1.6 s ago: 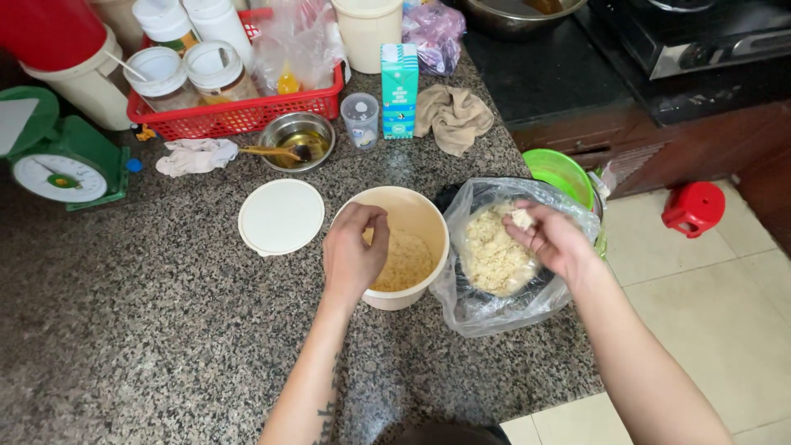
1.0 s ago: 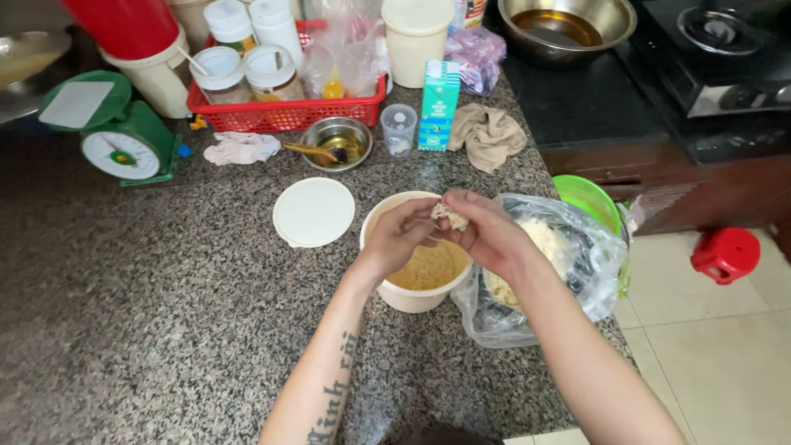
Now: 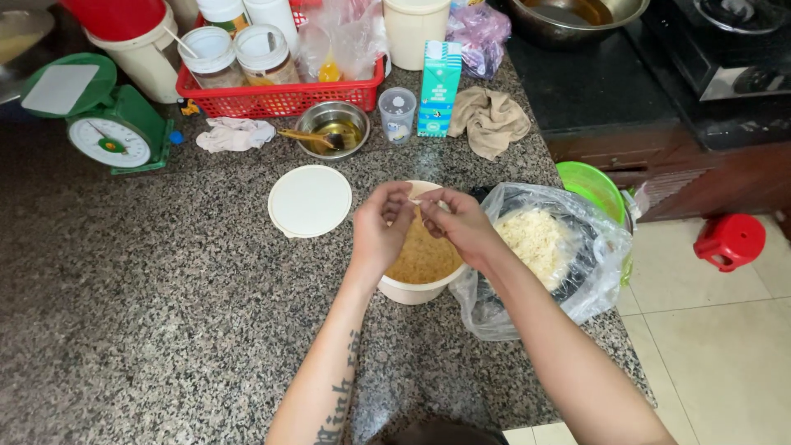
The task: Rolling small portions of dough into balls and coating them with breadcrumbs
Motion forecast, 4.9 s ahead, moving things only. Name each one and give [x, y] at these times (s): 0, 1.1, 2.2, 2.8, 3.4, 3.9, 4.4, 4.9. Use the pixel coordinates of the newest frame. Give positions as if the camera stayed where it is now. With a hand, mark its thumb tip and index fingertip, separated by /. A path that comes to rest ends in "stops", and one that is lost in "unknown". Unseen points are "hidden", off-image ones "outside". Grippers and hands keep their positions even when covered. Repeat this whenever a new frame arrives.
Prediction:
small clump of pale shredded food: [433, 205] [447, 196] [457, 192] [445, 204] stops
left hand: [408, 206]/[408, 188] [399, 194]/[402, 194] [382, 190]/[389, 191] [417, 202]/[417, 200] [385, 192]/[391, 190] [414, 201]/[417, 204] [424, 200]/[418, 197] [395, 193]/[399, 199]
right hand: [422, 206]/[419, 201] [446, 186]/[440, 188] [453, 188]/[451, 177] [428, 200]/[426, 202] [450, 185]/[447, 189] [427, 196]/[422, 203] [430, 195]/[431, 196] [433, 190]/[425, 196]

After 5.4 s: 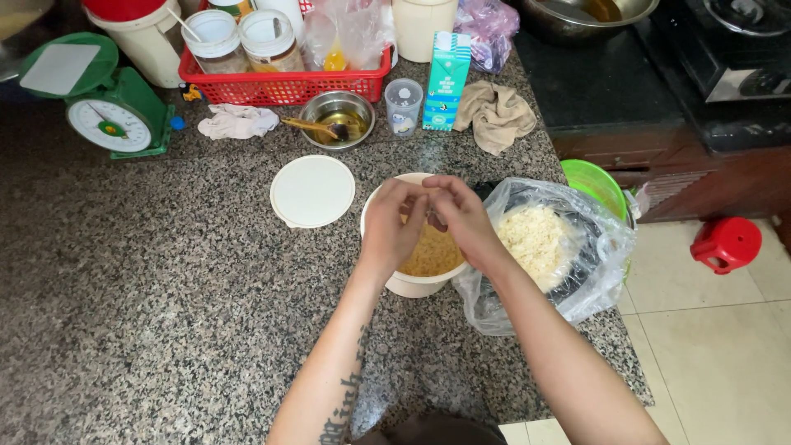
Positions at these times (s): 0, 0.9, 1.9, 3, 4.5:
left hand: [426, 200]/[429, 196] [398, 187]/[401, 186] [418, 194]/[416, 197] [421, 194]/[419, 193] [415, 191]/[418, 189]
right hand: [435, 194]/[426, 185] [448, 189]/[446, 170] [454, 188]/[440, 173] [441, 197]/[440, 171] [425, 198]/[421, 199]

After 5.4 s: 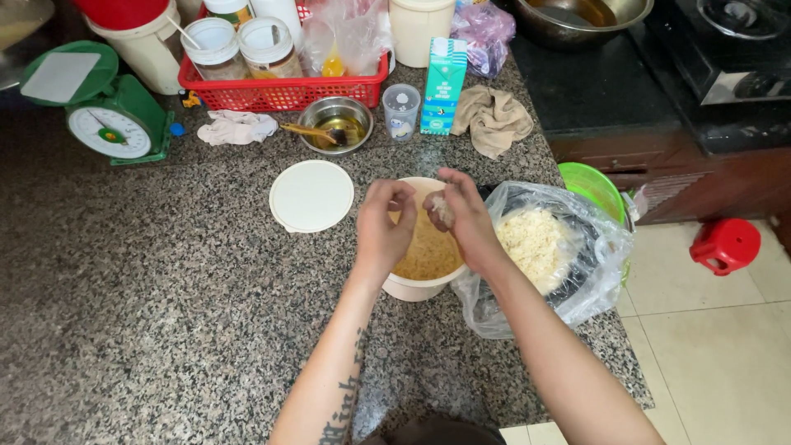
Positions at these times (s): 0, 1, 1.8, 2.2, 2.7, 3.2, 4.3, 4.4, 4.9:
right hand: [449, 185]/[442, 174] [431, 194]/[426, 200] [453, 179]/[437, 169] [439, 200]/[436, 176] [423, 203]/[419, 197] [429, 197]/[425, 203] [423, 205]/[417, 195] [423, 202]/[421, 200] [429, 196]/[428, 198]

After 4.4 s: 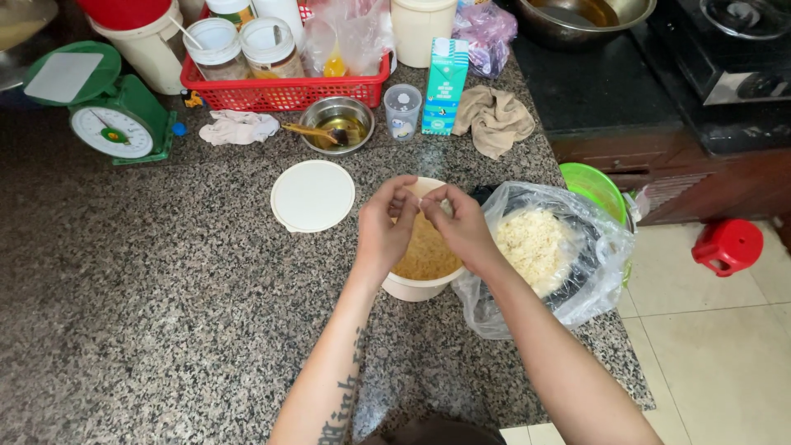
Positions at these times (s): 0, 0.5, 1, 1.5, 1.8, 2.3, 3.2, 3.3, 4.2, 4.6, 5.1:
left hand: [410, 200]/[414, 181] [421, 200]/[421, 200] [418, 198]/[419, 200] [418, 201]/[420, 201] [408, 194]/[412, 195] [426, 206]/[430, 199] [422, 200]/[424, 197] [417, 200]/[419, 199] [421, 201]/[421, 199] [399, 190]/[404, 191] [417, 200]/[418, 204]
right hand: [423, 202]/[421, 200] [429, 197]/[428, 199] [430, 198]/[427, 198] [424, 199]/[424, 197] [437, 197]/[432, 196] [435, 206]/[429, 176] [430, 198]/[424, 202] [428, 197]/[423, 204] [426, 199]/[423, 202] [431, 198]/[426, 204] [425, 202]/[421, 208]

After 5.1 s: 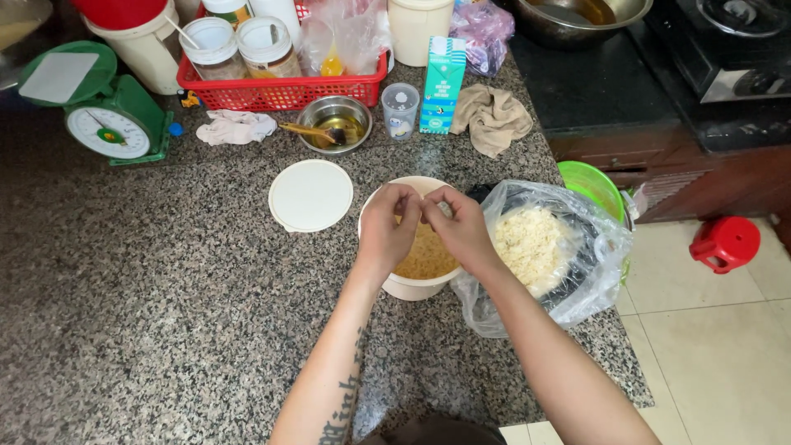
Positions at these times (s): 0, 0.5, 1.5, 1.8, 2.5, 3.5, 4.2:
left hand: [415, 199]/[416, 203] [417, 200]/[417, 205] [404, 194]/[405, 191] [419, 201]/[409, 193] [417, 200]/[417, 200] [415, 196]/[417, 197] [403, 195]/[408, 196]
right hand: [423, 201]/[420, 207] [431, 199]/[426, 208] [424, 204]/[433, 192] [440, 208]/[432, 181] [433, 207]/[427, 174] [419, 200]/[417, 198] [434, 189]/[430, 194]

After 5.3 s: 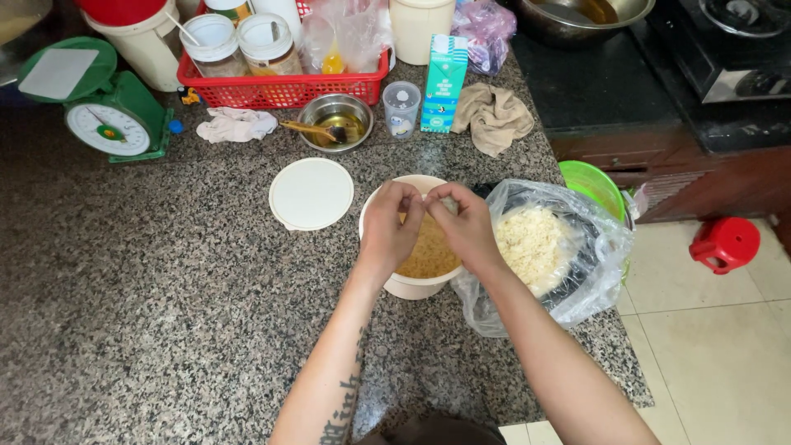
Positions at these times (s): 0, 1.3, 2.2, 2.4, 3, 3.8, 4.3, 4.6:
right hand: [426, 197]/[426, 196] [443, 202]/[442, 173] [439, 198]/[422, 181] [444, 194]/[427, 187] [433, 191]/[429, 193] [428, 196]/[426, 196] [433, 192]/[429, 197] [442, 189]/[436, 190]

